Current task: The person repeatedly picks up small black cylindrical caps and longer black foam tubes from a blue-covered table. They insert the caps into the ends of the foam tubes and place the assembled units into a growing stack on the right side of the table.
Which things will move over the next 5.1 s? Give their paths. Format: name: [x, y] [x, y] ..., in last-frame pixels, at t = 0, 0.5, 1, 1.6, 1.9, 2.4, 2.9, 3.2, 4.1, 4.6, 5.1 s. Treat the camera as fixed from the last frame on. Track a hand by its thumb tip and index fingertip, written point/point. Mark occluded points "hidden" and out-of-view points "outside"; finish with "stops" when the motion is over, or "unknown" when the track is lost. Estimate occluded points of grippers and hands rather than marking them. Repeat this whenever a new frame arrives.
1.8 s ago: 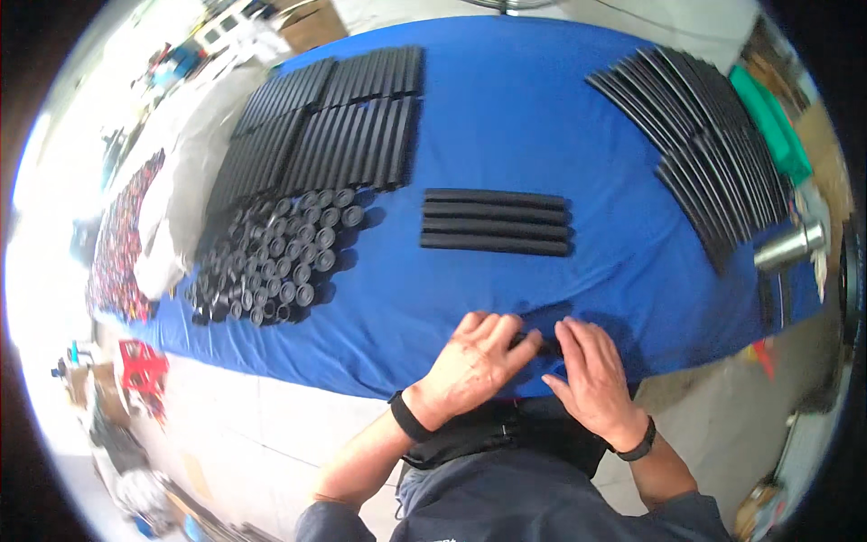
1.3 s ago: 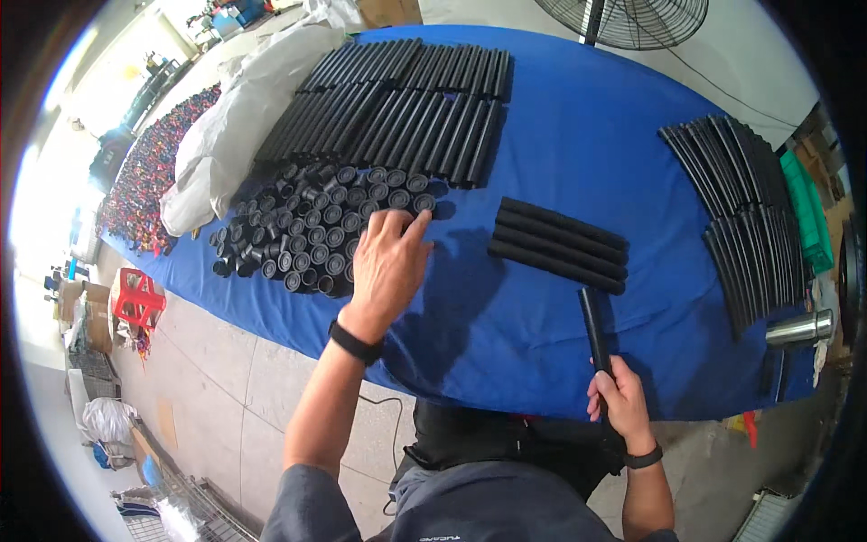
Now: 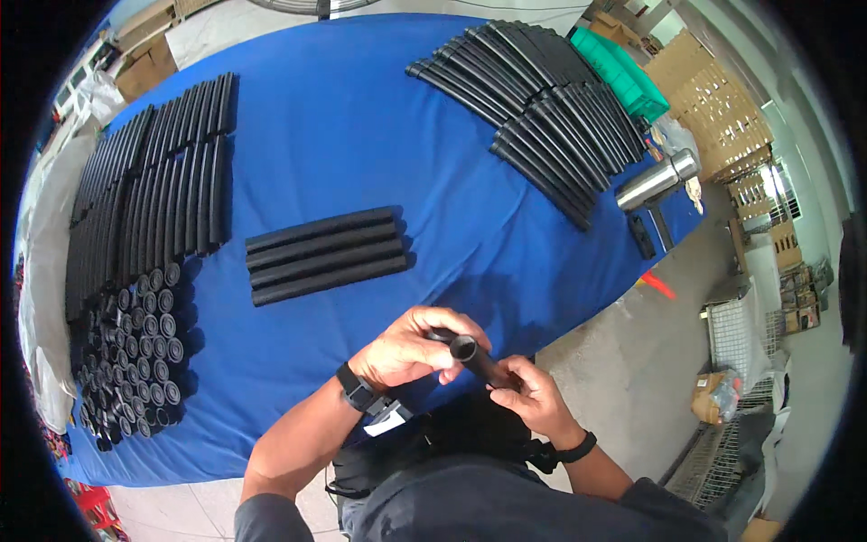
black foam tube: [488, 370] [484, 374] [487, 385] [519, 335] [478, 319] [495, 352] [498, 365] [496, 365] [488, 373] [466, 354] [456, 360]
small black cap: [439, 335] [435, 345] [434, 352] [434, 355] [419, 344] [430, 348] hidden hidden [428, 294] [428, 292] [417, 302]
left hand: [442, 358]/[474, 329] [444, 368]/[473, 351] [445, 372]/[471, 360] [459, 320]/[483, 296] [438, 310]/[465, 294] [452, 373]/[495, 334] [447, 370]/[494, 346] [448, 367]/[492, 347] [401, 266]/[449, 268] [410, 279]/[441, 269] [412, 275]/[430, 297]
right hand: [488, 395]/[495, 374] [489, 409]/[495, 385] [490, 406]/[489, 386] [530, 365]/[537, 325] [578, 337]/[579, 304] [504, 361]/[515, 336] [501, 378]/[509, 354] [505, 381]/[503, 356] [505, 404]/[490, 395] [492, 395]/[470, 386] [482, 402]/[471, 363]

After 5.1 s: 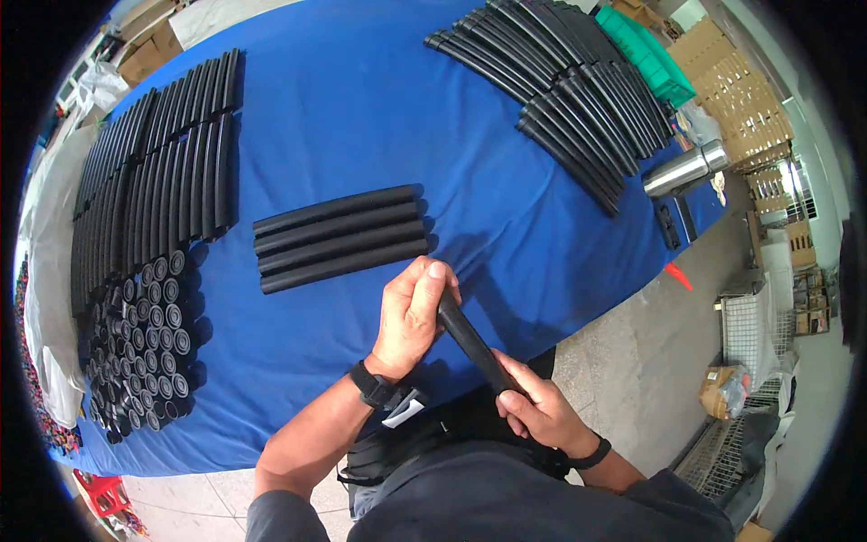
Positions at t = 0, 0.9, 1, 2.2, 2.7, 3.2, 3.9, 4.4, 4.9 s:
small black cap: [442, 291] hidden hidden [416, 300] [421, 300] [421, 302] [426, 301] [437, 298] [437, 292]
left hand: [436, 263]/[455, 285] [432, 268]/[451, 297] [433, 269]/[451, 297] [452, 292]/[439, 311] [454, 292]/[445, 311] [453, 293]/[441, 315] [456, 294]/[449, 312] [467, 290]/[455, 314] [468, 285]/[459, 303]
right hand: [504, 396]/[494, 354] [501, 395]/[491, 354] [500, 395]/[487, 355] [492, 392]/[492, 345] [498, 393]/[506, 356] [493, 401]/[497, 362] [504, 400]/[515, 369] [516, 402]/[514, 383] [518, 397]/[517, 380]

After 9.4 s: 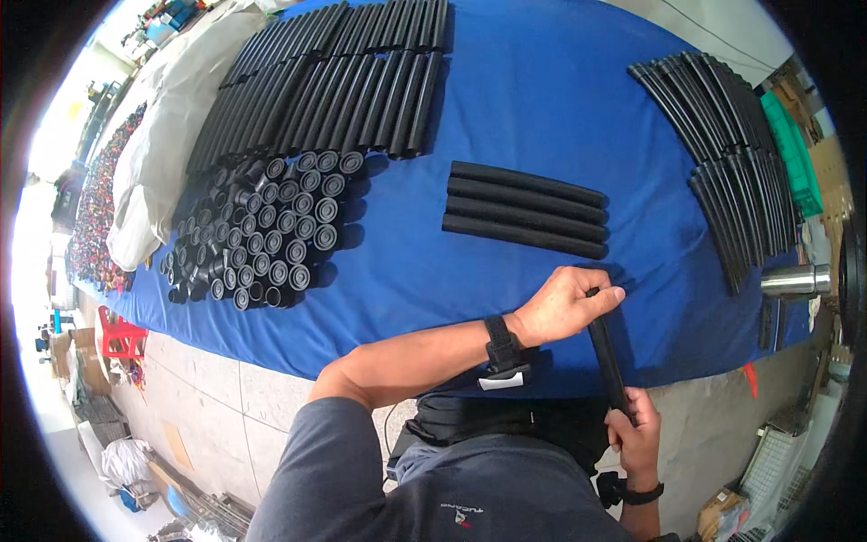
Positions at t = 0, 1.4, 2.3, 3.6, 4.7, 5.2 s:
small black cap: [592, 291] [588, 290] [587, 288] [590, 289] [600, 307] [600, 304]
left hand: [620, 293]/[600, 314] [620, 289]/[602, 309] [619, 286]/[605, 305] [620, 288]/[606, 306] [614, 340]/[617, 322] [617, 332]/[619, 318]
right hand: [611, 410]/[614, 396] [615, 410]/[624, 396] [628, 408]/[623, 398] [629, 412]/[624, 401] stops

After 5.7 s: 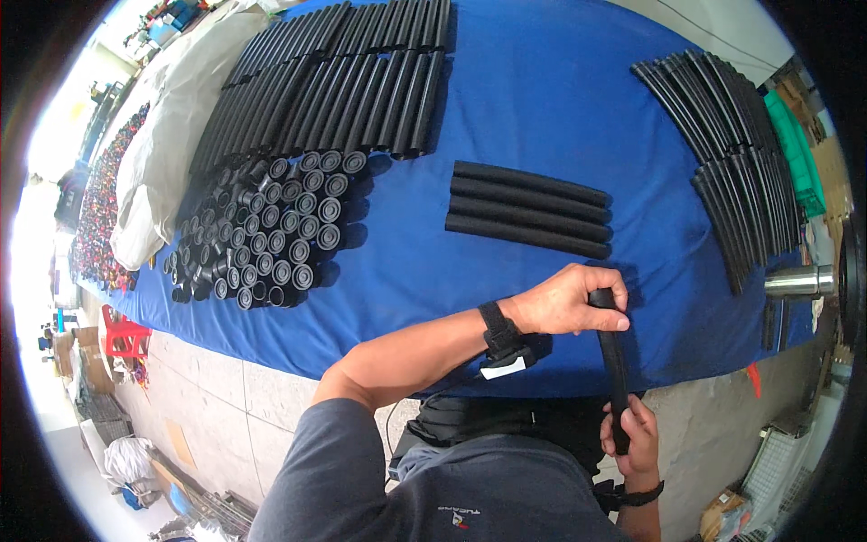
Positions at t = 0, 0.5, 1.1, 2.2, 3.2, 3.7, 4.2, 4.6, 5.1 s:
black foam tube: [616, 371] [614, 363] [616, 353] [604, 337] [699, 109] [695, 111] [697, 107] hidden hidden
small black cap: [601, 298] [595, 289] [594, 280] [576, 273] [668, 65] [665, 66] [671, 63] hidden hidden
black foam tube: [528, 234] [528, 234] [528, 234] [528, 234] [528, 234] [528, 234] [528, 234] [528, 234] [523, 270]
left hand: [626, 323]/[618, 311] [626, 302]/[612, 305] [626, 285]/[608, 299] [600, 275]/[589, 288] [611, 316]/[617, 295] [616, 319]/[618, 301] [620, 320]/[615, 313] [630, 356]/[585, 349] [413, 215]/[401, 208]
right hand: [628, 410]/[611, 409] [620, 408]/[615, 390] [614, 396]/[627, 382] [622, 394]/[608, 393] [701, 136]/[709, 132] [699, 133]/[707, 123] [700, 128]/[712, 124] [602, 290]/[610, 241] [569, 310]/[575, 272]

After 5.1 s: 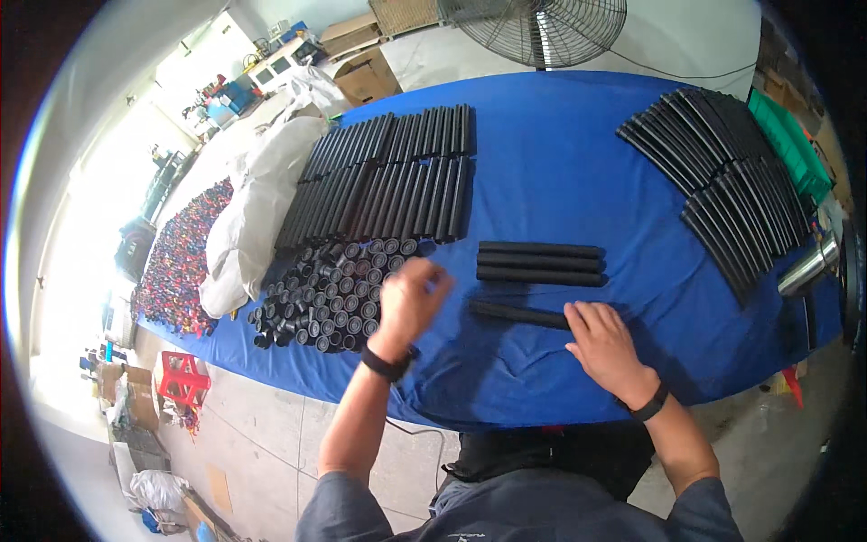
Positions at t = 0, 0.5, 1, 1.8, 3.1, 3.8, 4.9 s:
black foam tube: [532, 316] [535, 345] [616, 348] [623, 346] [631, 340] [623, 344] [645, 349]
small black cap: [408, 247] [469, 276] [558, 320] [576, 358] [586, 362] [576, 360] [593, 323]
left hand: [448, 280]/[440, 277] [412, 254]/[410, 243] [554, 325]/[568, 331] [605, 362]/[630, 337] [618, 357]/[640, 331] [607, 354]/[636, 334] [591, 315]/[615, 291]
right hand: [573, 344]/[571, 311] [565, 373]/[568, 351] [647, 382]/[650, 367] [632, 366]/[654, 342] [671, 340]/[657, 346] [639, 376]/[648, 355] [653, 366]/[640, 363]

